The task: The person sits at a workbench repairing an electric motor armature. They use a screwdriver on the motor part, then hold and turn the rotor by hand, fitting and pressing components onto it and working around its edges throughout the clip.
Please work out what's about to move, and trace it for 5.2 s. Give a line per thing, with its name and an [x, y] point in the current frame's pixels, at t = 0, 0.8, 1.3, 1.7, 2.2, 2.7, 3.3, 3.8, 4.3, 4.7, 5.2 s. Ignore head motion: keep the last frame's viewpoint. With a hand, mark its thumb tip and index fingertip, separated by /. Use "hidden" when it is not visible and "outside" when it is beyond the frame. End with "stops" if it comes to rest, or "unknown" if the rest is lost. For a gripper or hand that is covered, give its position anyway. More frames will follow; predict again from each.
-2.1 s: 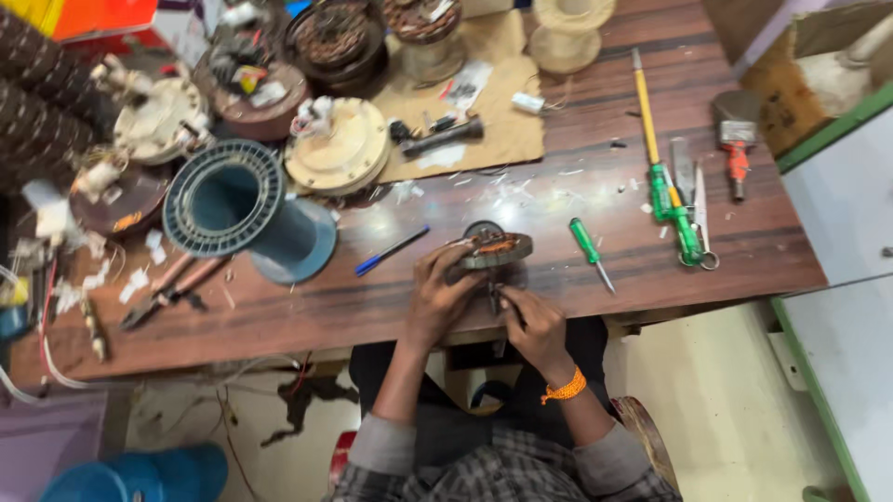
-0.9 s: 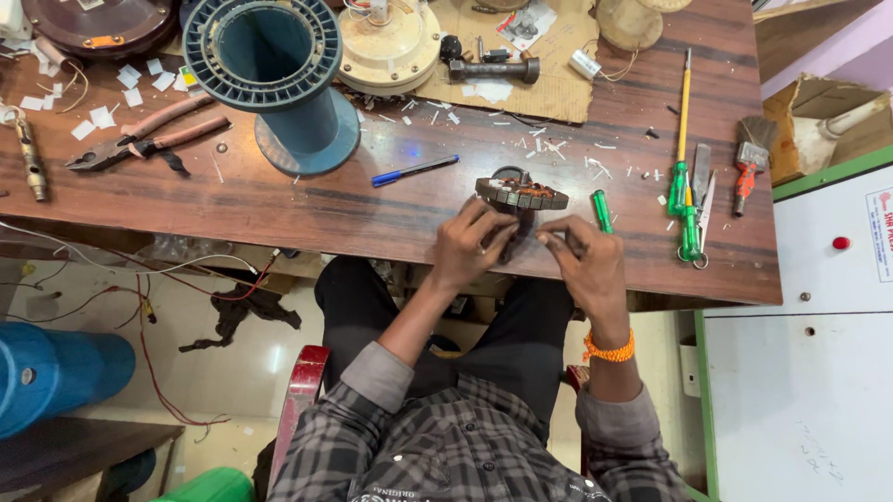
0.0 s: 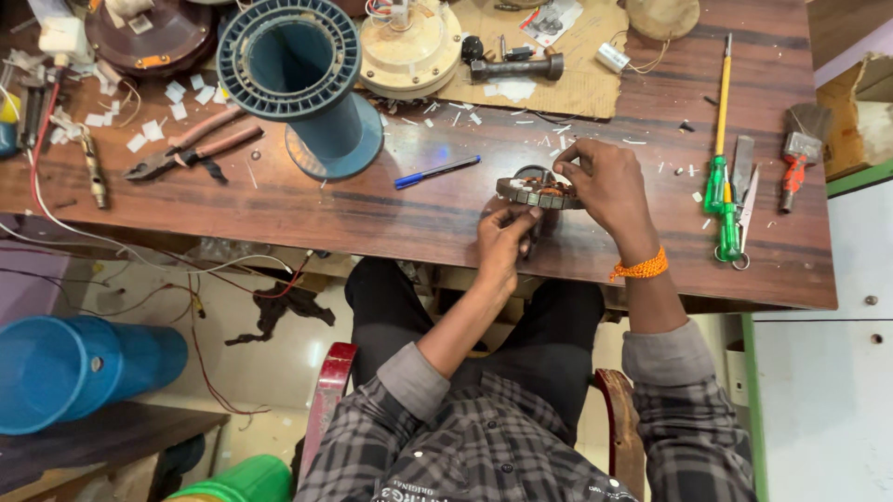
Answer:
copper-wound motor armature with shaft: [539, 194] [553, 195] [550, 193] [547, 198] [555, 206] [559, 197] [567, 197] [561, 189] stops
left hand: [542, 202]/[540, 203] [546, 217]/[558, 179] [542, 211]/[553, 180] [544, 214]/[554, 184] [557, 185]/[554, 184] [545, 166]/[554, 142] [549, 174]/[574, 141] [548, 153]/[553, 102] [562, 166]/[561, 121] [567, 165]/[572, 154] [561, 168]/[565, 158]
right hand: [559, 167]/[563, 161] [557, 160]/[563, 157] [559, 156]/[569, 154] [570, 161]/[579, 162] [565, 171]/[575, 174] [570, 156]/[580, 155] [590, 156]/[604, 161] [583, 147]/[594, 147] [572, 207]/[581, 199] [576, 207]/[583, 201] [576, 213]/[579, 208]

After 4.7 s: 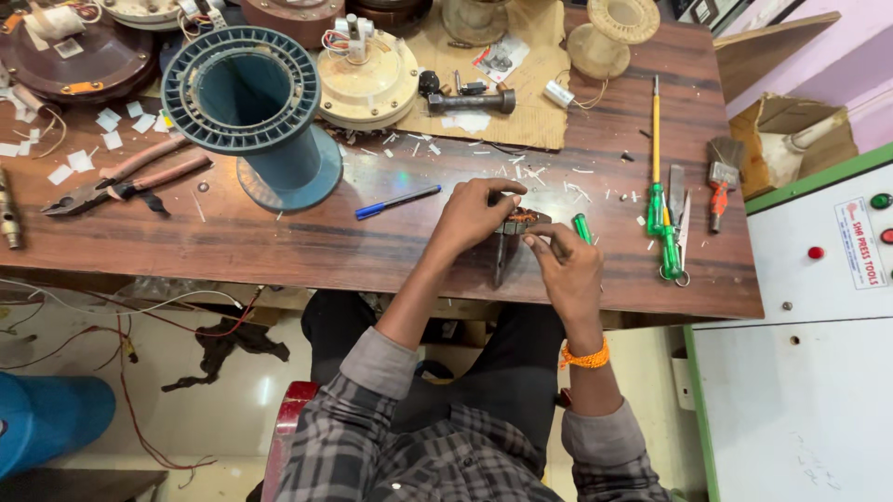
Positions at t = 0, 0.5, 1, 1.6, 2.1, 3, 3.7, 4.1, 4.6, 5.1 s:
copper-wound motor armature with shaft: [518, 223] [512, 223] [512, 227] [506, 223] [500, 224] stops
small thin dark hand tool: [544, 240] [544, 252] [532, 264] [514, 269] stops
left hand: [519, 197]/[523, 186] [513, 200]/[517, 190] [511, 202]/[513, 196] [505, 222]/[512, 198] [494, 247]/[505, 210] [474, 250]/[503, 232] [466, 231]/[492, 206] [471, 237]/[481, 196] [465, 228]/[478, 201] [462, 225]/[479, 200]
right hand: [530, 237]/[535, 230] [530, 242]/[532, 237] [520, 254]/[522, 246] [505, 261]/[501, 248] [496, 267]/[495, 256] [492, 270]/[494, 265] [491, 266]/[491, 264] [499, 263]/[499, 261] stops

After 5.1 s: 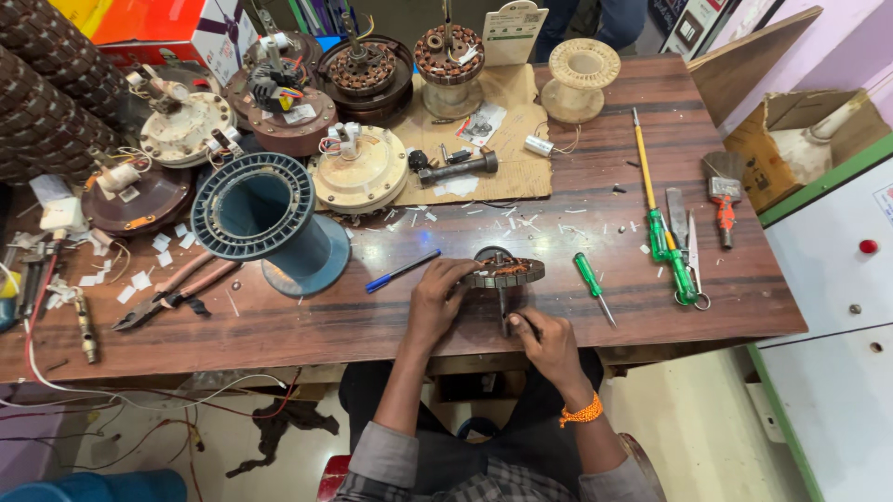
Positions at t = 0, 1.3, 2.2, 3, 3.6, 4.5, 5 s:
small thin dark hand tool: [529, 325] [537, 311] [531, 310] [537, 324] [549, 322] [560, 307] hidden
left hand: [469, 283]/[479, 258] [469, 283]/[479, 255] [475, 283]/[478, 256] [475, 292]/[475, 262] [501, 317]/[517, 291] [516, 297]/[510, 288] [508, 284]/[505, 283]
right hand: [514, 315]/[516, 311] [522, 306]/[525, 293] [517, 305]/[518, 295] [527, 313]/[528, 303] [534, 311]/[532, 300] [538, 306]/[539, 298] [513, 243]/[515, 239]

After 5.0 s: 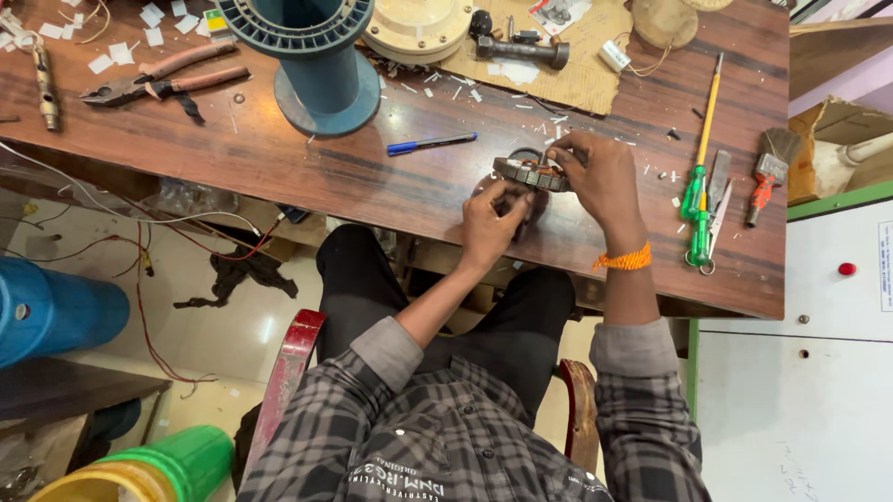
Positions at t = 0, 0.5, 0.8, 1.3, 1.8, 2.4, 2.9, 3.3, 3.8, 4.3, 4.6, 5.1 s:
copper-wound motor armature with shaft: [532, 176] [534, 169] [543, 170] [561, 174] [544, 174] [538, 181] [547, 187] [547, 190] [541, 189] [535, 190] stops
small thin dark hand tool: hidden hidden hidden hidden hidden hidden [577, 227] [561, 236] hidden hidden hidden hidden
left hand: [533, 192]/[529, 190] [536, 177]/[531, 180] [551, 174]/[545, 182] [550, 197]/[555, 163] [548, 187]/[566, 154] [534, 209]/[557, 158] [539, 215]/[564, 175] [539, 219]/[564, 178] [531, 221]/[559, 176] [526, 219]/[560, 162] [511, 215]/[532, 165] [500, 232]/[527, 211]
right hand: [552, 152]/[555, 148] [546, 140]/[554, 135] [550, 144]/[559, 144] [557, 135]/[570, 133] [566, 141]/[576, 144] [566, 200]/[569, 197] [559, 218]/[562, 207] [558, 228]/[558, 214] [548, 244]/[541, 224] [535, 254]/[530, 231] [530, 248]/[527, 224] [526, 246]/[526, 230]

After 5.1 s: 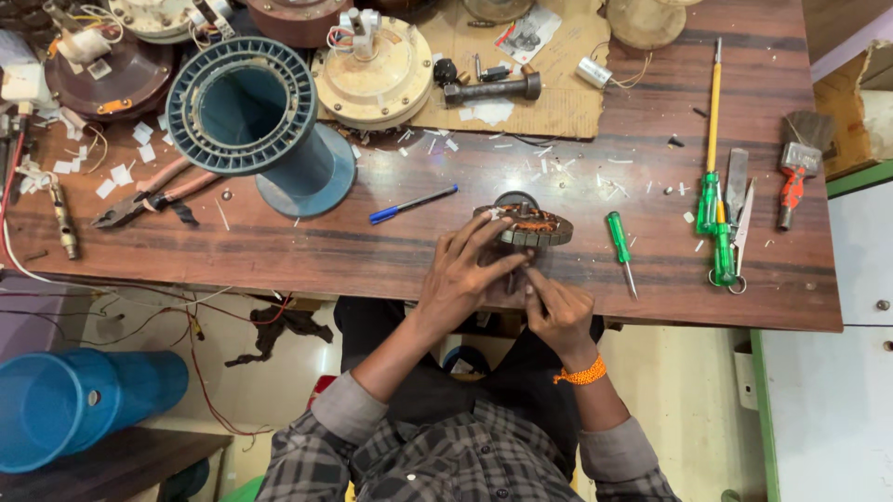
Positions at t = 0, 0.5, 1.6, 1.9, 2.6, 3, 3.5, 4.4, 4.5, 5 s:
copper-wound motor armature with shaft: [526, 227] [523, 223] [514, 221] [509, 222] [511, 226] [528, 224] [530, 221] [531, 219] [531, 219] [531, 230]
small thin dark hand tool: hidden hidden [533, 293] [530, 300] [544, 301] [571, 271] [588, 245] [617, 200] [618, 202] [591, 248]
left hand: [501, 277]/[524, 254] [497, 279]/[524, 265] [494, 259]/[502, 243] [503, 258]/[503, 245] [510, 264]/[512, 259] [519, 257]/[515, 253] [528, 244]/[528, 247] [523, 239]/[529, 165] [521, 239]/[527, 166] [523, 246]/[517, 185]
right hand: [533, 284]/[530, 268] [534, 277]/[531, 263] [519, 285]/[520, 274] [513, 292]/[511, 282] [522, 296]/[520, 286] [549, 264]/[550, 255] [551, 198]/[554, 192] [585, 198]/[586, 198] [584, 205]/[584, 205] [567, 253]/[566, 246]

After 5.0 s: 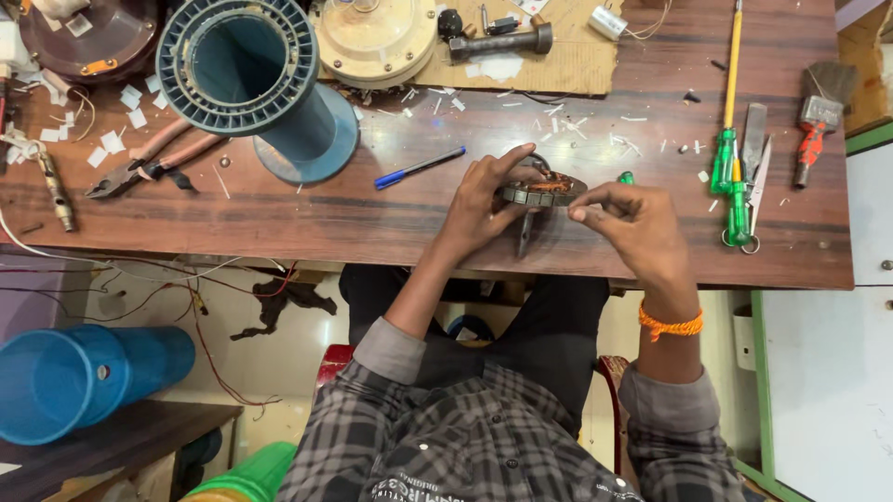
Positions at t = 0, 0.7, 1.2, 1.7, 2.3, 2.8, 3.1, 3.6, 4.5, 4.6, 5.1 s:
copper-wound motor armature with shaft: [541, 191] [543, 192] [543, 193] [537, 189] [537, 186] [523, 181] [538, 179] [555, 189] [546, 188] stops
small thin dark hand tool: [603, 209] [594, 217] hidden hidden [573, 269] hidden hidden hidden hidden hidden hidden
left hand: [532, 209]/[527, 143] [534, 210]/[536, 160] [529, 210]/[537, 164] [503, 229]/[529, 215] [534, 225]/[531, 216] [538, 212]/[532, 211] [542, 198]/[539, 202] [549, 217]/[542, 172] [530, 209]/[551, 176] [527, 208]/[549, 180] [530, 201]/[557, 173]
right hand: [578, 215]/[577, 208] [569, 212]/[571, 203] [554, 228]/[553, 220] [549, 233]/[544, 224] [557, 259]/[557, 250] [543, 179]/[546, 173] [557, 158]/[556, 151] [589, 156]/[591, 155] [579, 216]/[567, 200] [581, 219]/[566, 203] [561, 227]/[560, 206]

